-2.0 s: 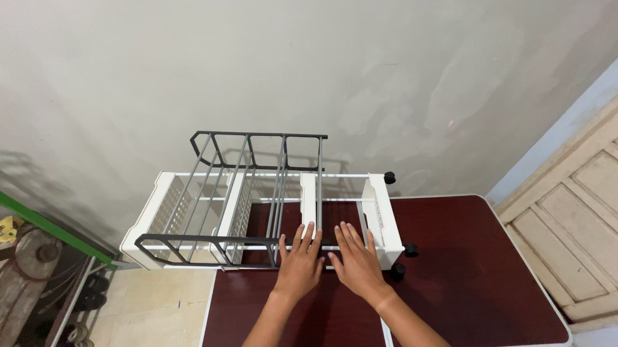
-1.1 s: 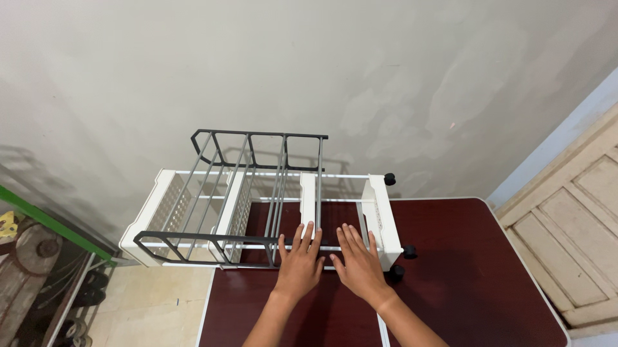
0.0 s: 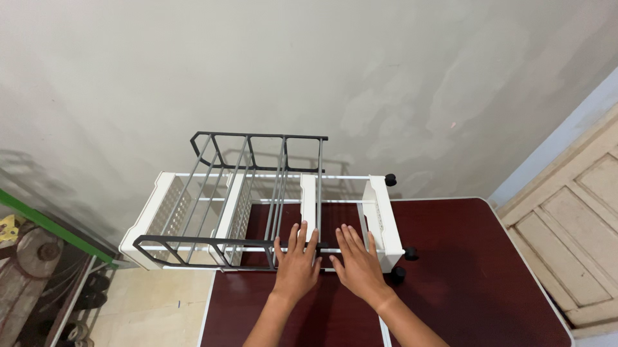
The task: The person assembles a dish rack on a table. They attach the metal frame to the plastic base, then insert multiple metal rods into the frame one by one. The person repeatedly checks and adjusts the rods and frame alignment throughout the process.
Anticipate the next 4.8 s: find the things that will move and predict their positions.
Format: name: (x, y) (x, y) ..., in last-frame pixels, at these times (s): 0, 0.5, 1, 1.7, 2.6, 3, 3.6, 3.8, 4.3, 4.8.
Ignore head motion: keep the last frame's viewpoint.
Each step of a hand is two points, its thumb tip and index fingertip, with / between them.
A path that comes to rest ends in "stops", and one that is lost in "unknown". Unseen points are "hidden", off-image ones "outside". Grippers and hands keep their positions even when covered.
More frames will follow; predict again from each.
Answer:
black metal rack with grey rods: (249, 200) (249, 200) (249, 200) (244, 197) (264, 201) (308, 196) (418, 199) (445, 205) (444, 216) (402, 211)
left hand: (319, 260)/(315, 230) (308, 258)/(300, 226) (263, 225)/(247, 209) (223, 223)/(219, 220) (229, 215)/(233, 204) (259, 209)/(266, 195) (348, 197)/(360, 188) (368, 197)/(380, 188) (366, 189)/(378, 183) (334, 180)/(350, 175)
right hand: (331, 257)/(339, 230) (339, 243)/(337, 220) (330, 215)/(324, 200) (329, 212)/(315, 203) (348, 239)/(334, 229) (387, 253)/(367, 241) (467, 282)/(453, 269) (483, 292)/(468, 277) (454, 292)/(440, 278) (379, 288)/(374, 273)

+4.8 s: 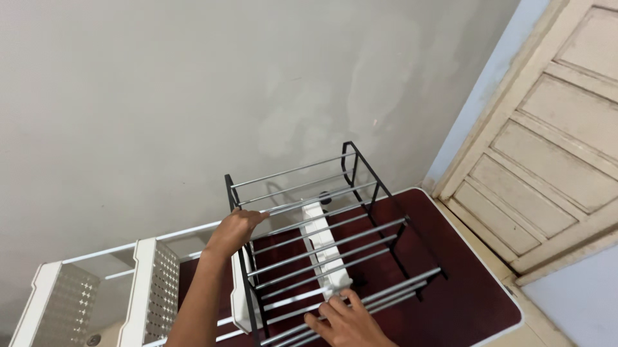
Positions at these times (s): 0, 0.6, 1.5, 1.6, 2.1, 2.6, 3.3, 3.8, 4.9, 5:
black metal rack with grey rods: (322, 241) (299, 244) (298, 247) (299, 247) (339, 232) (419, 207) (430, 224) (418, 239) (400, 252) (398, 252)
left hand: (251, 220)/(266, 211) (236, 227)/(243, 217) (246, 269)/(248, 264) (246, 267)/(248, 262) (289, 258)/(290, 251) (370, 241)/(372, 231) (389, 256)/(392, 247) (381, 270)/(384, 260) (361, 290)/(365, 283) (360, 291)/(364, 281)
right hand: (317, 331)/(309, 315) (285, 335)/(275, 323) (342, 248)/(324, 236) (344, 246)/(325, 233) (387, 233)/(367, 219) (457, 216)/(444, 205) (464, 235)/(454, 225) (454, 246)/(442, 240) (440, 265)/(423, 261) (438, 266)/(422, 261)

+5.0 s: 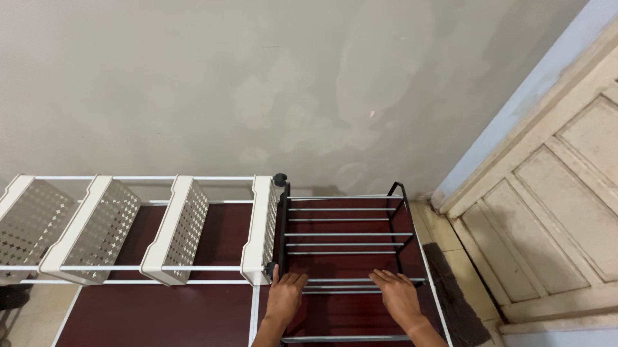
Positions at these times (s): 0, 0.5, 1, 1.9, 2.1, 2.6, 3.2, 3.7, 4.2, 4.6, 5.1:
white plastic tiered basket trolley: (137, 229) (137, 229) (137, 229) (137, 229) (137, 229) (137, 229) (134, 231) (127, 229) (117, 238) stops
left hand: (297, 285)/(304, 277) (293, 286)/(299, 278) (293, 288)/(300, 277) (215, 274)/(206, 248) (207, 276)/(190, 246) (178, 274)/(166, 247) (158, 280)/(155, 246) (150, 276)/(148, 248) (145, 286)/(140, 257) (150, 289)/(144, 258) (172, 285)/(145, 253)
right hand: (386, 285)/(372, 275) (380, 283)/(367, 276) (380, 285)/(368, 275) (290, 275)/(289, 257) (264, 276)/(262, 256) (256, 274)/(242, 261) (259, 279)/(245, 265) (242, 281)/(232, 270) (237, 282)/(226, 271) (239, 284)/(229, 273) (230, 281)/(230, 267)

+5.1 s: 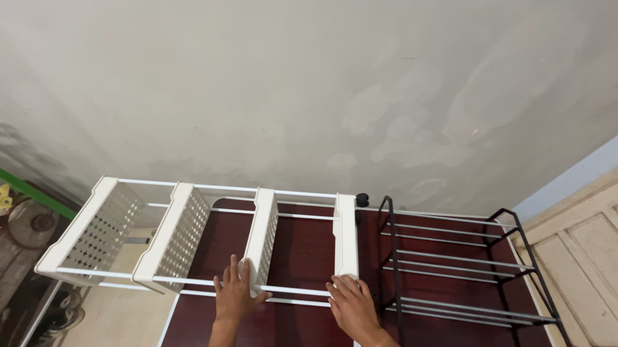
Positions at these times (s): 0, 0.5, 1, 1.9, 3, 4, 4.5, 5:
black metal rack with grey rods: (458, 275) (458, 275) (458, 275) (450, 285) (453, 290) (454, 293) stops
left hand: (269, 295)/(244, 259) (328, 286)/(313, 255) (400, 307)/(400, 277) (383, 317)/(394, 291) (396, 341)/(397, 315) outside/(379, 339) outside/(377, 343) outside/(379, 344)
right hand: (331, 301)/(330, 285) (378, 296)/(378, 279) (433, 311)/(432, 291) (448, 315)/(433, 301) (422, 346)/(417, 327) outside stops

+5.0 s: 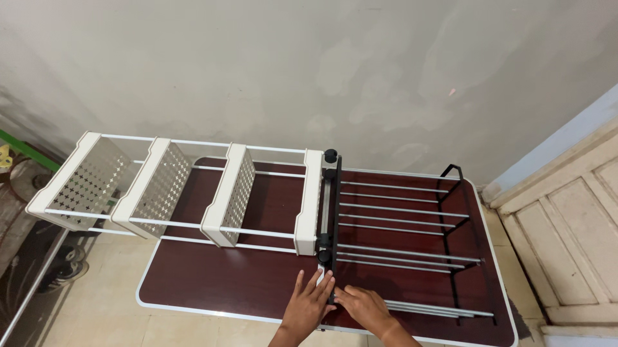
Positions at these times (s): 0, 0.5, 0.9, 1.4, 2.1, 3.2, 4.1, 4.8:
left hand: (334, 306)/(332, 278) (334, 308)/(331, 277) (334, 307)/(336, 279) (337, 305)/(336, 275) (339, 291)/(329, 260) (345, 265)/(331, 233) (340, 266)/(331, 237) (339, 270)/(332, 238)
right hand: (336, 300)/(334, 287) (334, 301)/(335, 287) (335, 300)/(337, 288) (343, 303)/(339, 285) (347, 285)/(350, 262) (342, 256)/(341, 238) (339, 256)/(338, 234) (341, 263)/(342, 249)

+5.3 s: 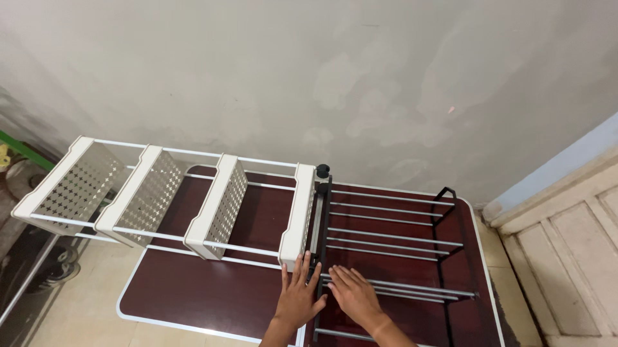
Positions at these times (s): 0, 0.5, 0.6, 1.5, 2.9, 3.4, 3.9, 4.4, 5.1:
black metal rack with grey rods: (392, 263) (392, 263) (392, 263) (392, 263) (393, 250) stops
left hand: (325, 296)/(318, 264) (328, 273)/(316, 247) (329, 270)/(316, 244) (332, 251)/(320, 222) (332, 245)/(324, 222) (331, 245)/(324, 224) (332, 246)/(323, 223) (332, 245)/(320, 218) (332, 225)/(320, 199)
right hand: (329, 287)/(331, 271) (339, 271)/(343, 249) (340, 269)/(344, 246) (339, 250)/(344, 230) (330, 241)/(330, 214) (333, 241)/(331, 217) (336, 247)/(334, 227) (334, 247)/(343, 223) (340, 232)/(349, 209)

